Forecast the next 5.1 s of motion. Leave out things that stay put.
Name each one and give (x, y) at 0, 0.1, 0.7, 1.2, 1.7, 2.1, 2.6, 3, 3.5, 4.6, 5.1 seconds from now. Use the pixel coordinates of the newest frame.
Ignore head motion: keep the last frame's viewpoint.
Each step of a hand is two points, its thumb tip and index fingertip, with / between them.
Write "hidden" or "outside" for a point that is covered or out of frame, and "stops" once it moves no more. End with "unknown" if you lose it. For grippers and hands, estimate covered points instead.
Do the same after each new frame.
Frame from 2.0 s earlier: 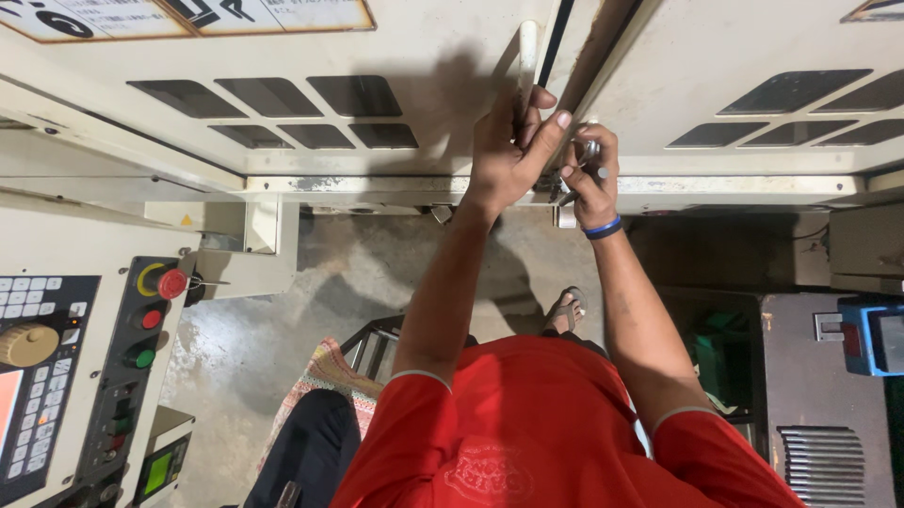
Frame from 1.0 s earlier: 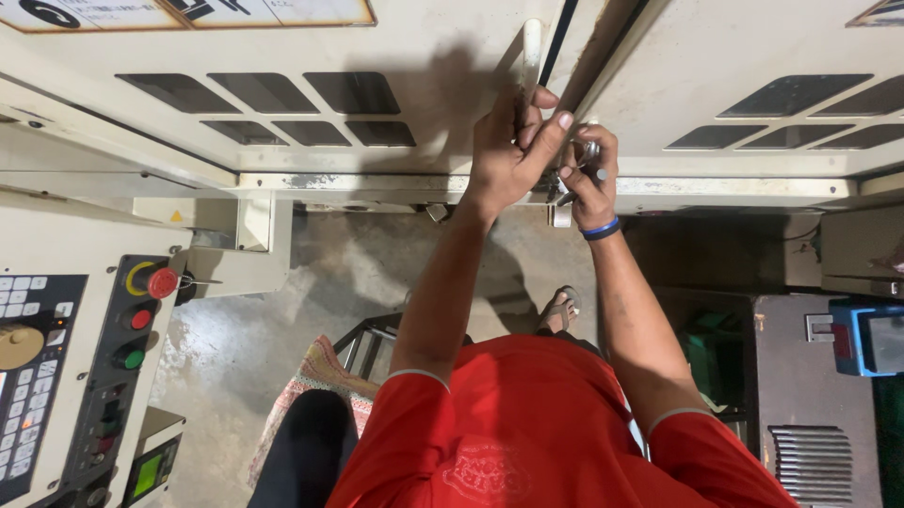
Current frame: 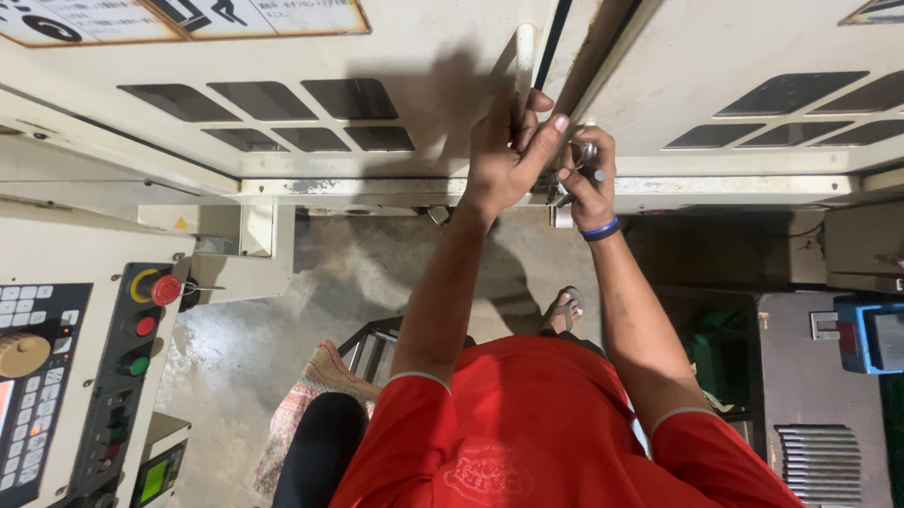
right hand: (562, 176)/(580, 137) (563, 175)/(581, 136) (560, 175)/(580, 136) (562, 177)/(579, 136) (564, 175)/(583, 137) (565, 185)/(582, 137) (560, 184)/(595, 133) (561, 181)/(554, 171) stops

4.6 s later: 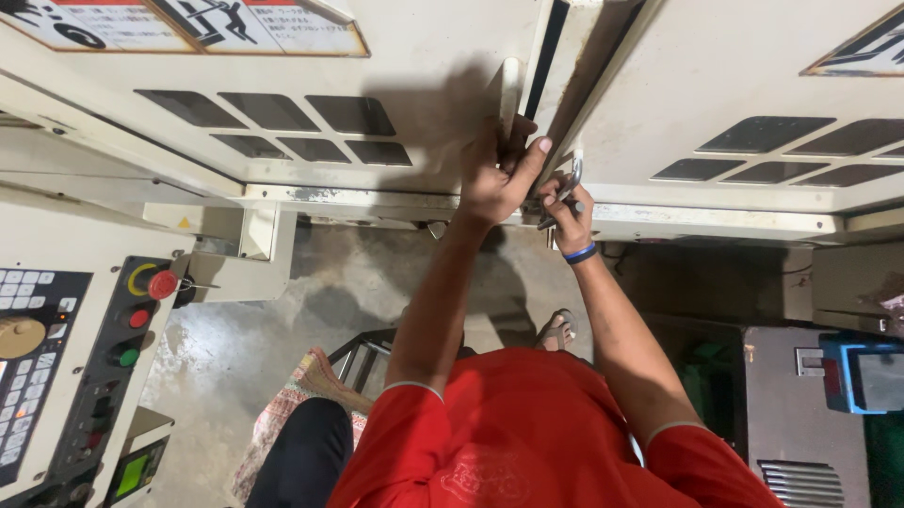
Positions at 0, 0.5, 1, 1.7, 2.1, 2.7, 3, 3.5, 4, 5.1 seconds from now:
cream sliding machine door with white handle: (350, 113) (349, 112) (351, 110) (351, 112) (349, 112) (348, 109) (349, 111) (350, 111) (348, 114) (276, 118)
left hand: (543, 140)/(527, 131) (542, 140)/(526, 129) (543, 143)/(527, 129) (542, 139)/(527, 129) (542, 141)/(525, 127) (543, 142)/(525, 129) (543, 144)/(526, 131) (544, 142)/(529, 131) (541, 144)/(526, 132) (457, 119)/(445, 118)

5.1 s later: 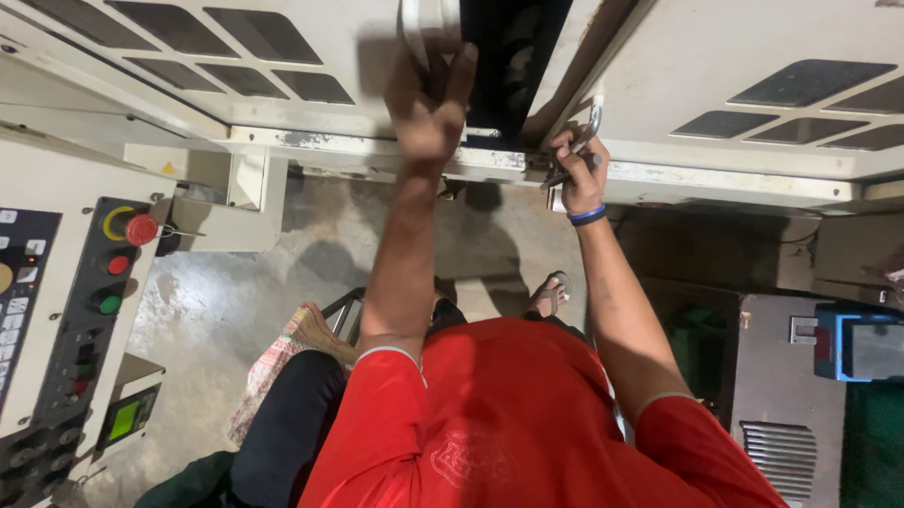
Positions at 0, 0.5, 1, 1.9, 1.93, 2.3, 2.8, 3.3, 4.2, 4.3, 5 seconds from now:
cream sliding machine door with white handle: (266, 40) (278, 49) (328, 61) (279, 35) (277, 33) (288, 38) (363, 42) (384, 42) stops
left hand: (470, 52)/(457, 49) (462, 43)/(448, 43) (462, 47)/(450, 47) (484, 66)/(467, 61) (484, 63)/(467, 58) (503, 66)/(482, 69) (581, 83)/(565, 68) (600, 88)/(588, 63) stops
right hand: (566, 154)/(558, 145) (567, 154)/(562, 144) (565, 158)/(558, 149) (560, 152)/(559, 148) (560, 151)/(559, 147) (561, 149)/(558, 146) (563, 150)/(557, 124) (553, 141)/(558, 110) (555, 139)/(552, 112) stops

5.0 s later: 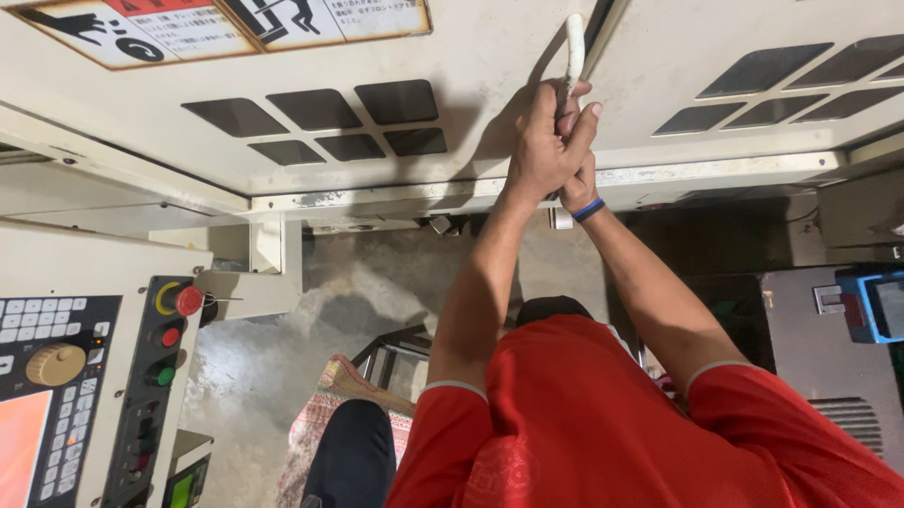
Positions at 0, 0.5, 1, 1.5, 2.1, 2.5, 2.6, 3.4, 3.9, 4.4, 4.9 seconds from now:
cream sliding machine door with chrome handle: (739, 73) (735, 71) (731, 72) (735, 73) (733, 70) (747, 72) (745, 65) (757, 67) (744, 70) stops
left hand: (593, 107)/(580, 85) (590, 106)/(577, 86) (590, 103)/(578, 88) (596, 100)/(582, 108) (597, 97)/(575, 104) (601, 104)/(583, 87) (597, 112)/(585, 80) (606, 109)/(589, 75) (604, 108)/(584, 82) (601, 108)/(582, 77) (604, 107)/(585, 67)
right hand: (554, 161)/(546, 141) (554, 162)/(546, 141) (552, 162)/(542, 152) (559, 168)/(547, 157) (556, 168)/(544, 157) (566, 161)/(558, 138) (570, 164)/(564, 131) (570, 165)/(559, 138) (564, 175)/(553, 158) (564, 167)/(554, 154) (566, 167)/(553, 150)

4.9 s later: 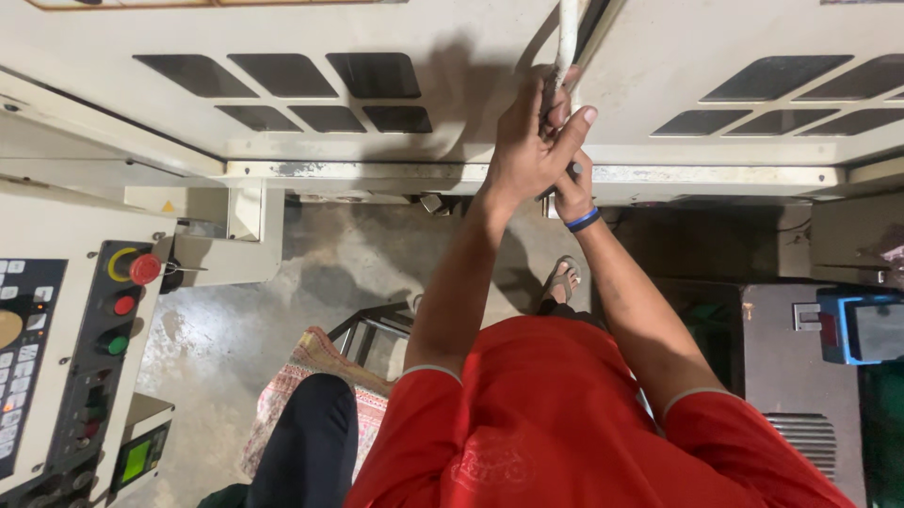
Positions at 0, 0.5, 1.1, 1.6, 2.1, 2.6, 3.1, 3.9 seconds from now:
cream sliding machine door with white handle: (374, 75) (372, 75) (372, 80) (361, 83) (315, 77) (231, 87) (71, 86) outside
cream sliding machine door with chrome handle: (743, 76) (744, 76) (739, 80) (739, 79) (750, 79) (755, 79) (710, 75) (710, 75)
short steel rod: (566, 175) (563, 177) (563, 181) (560, 183) (568, 180) (569, 184) (592, 229) (399, 176)
left hand: (588, 113)/(571, 67) (586, 112)/(567, 71) (584, 115)/(565, 75) (567, 109)/(547, 80) (513, 94)/(494, 75) (410, 95)/(391, 86) (239, 73)/(236, 82) (55, 27)/(88, 35)
right hand: (551, 167)/(541, 147) (550, 166)/(541, 150) (548, 171)/(542, 158) (550, 173)/(541, 143) (552, 166)/(551, 157) (556, 174)/(555, 158) (600, 201)/(592, 195) (377, 179)/(371, 169)

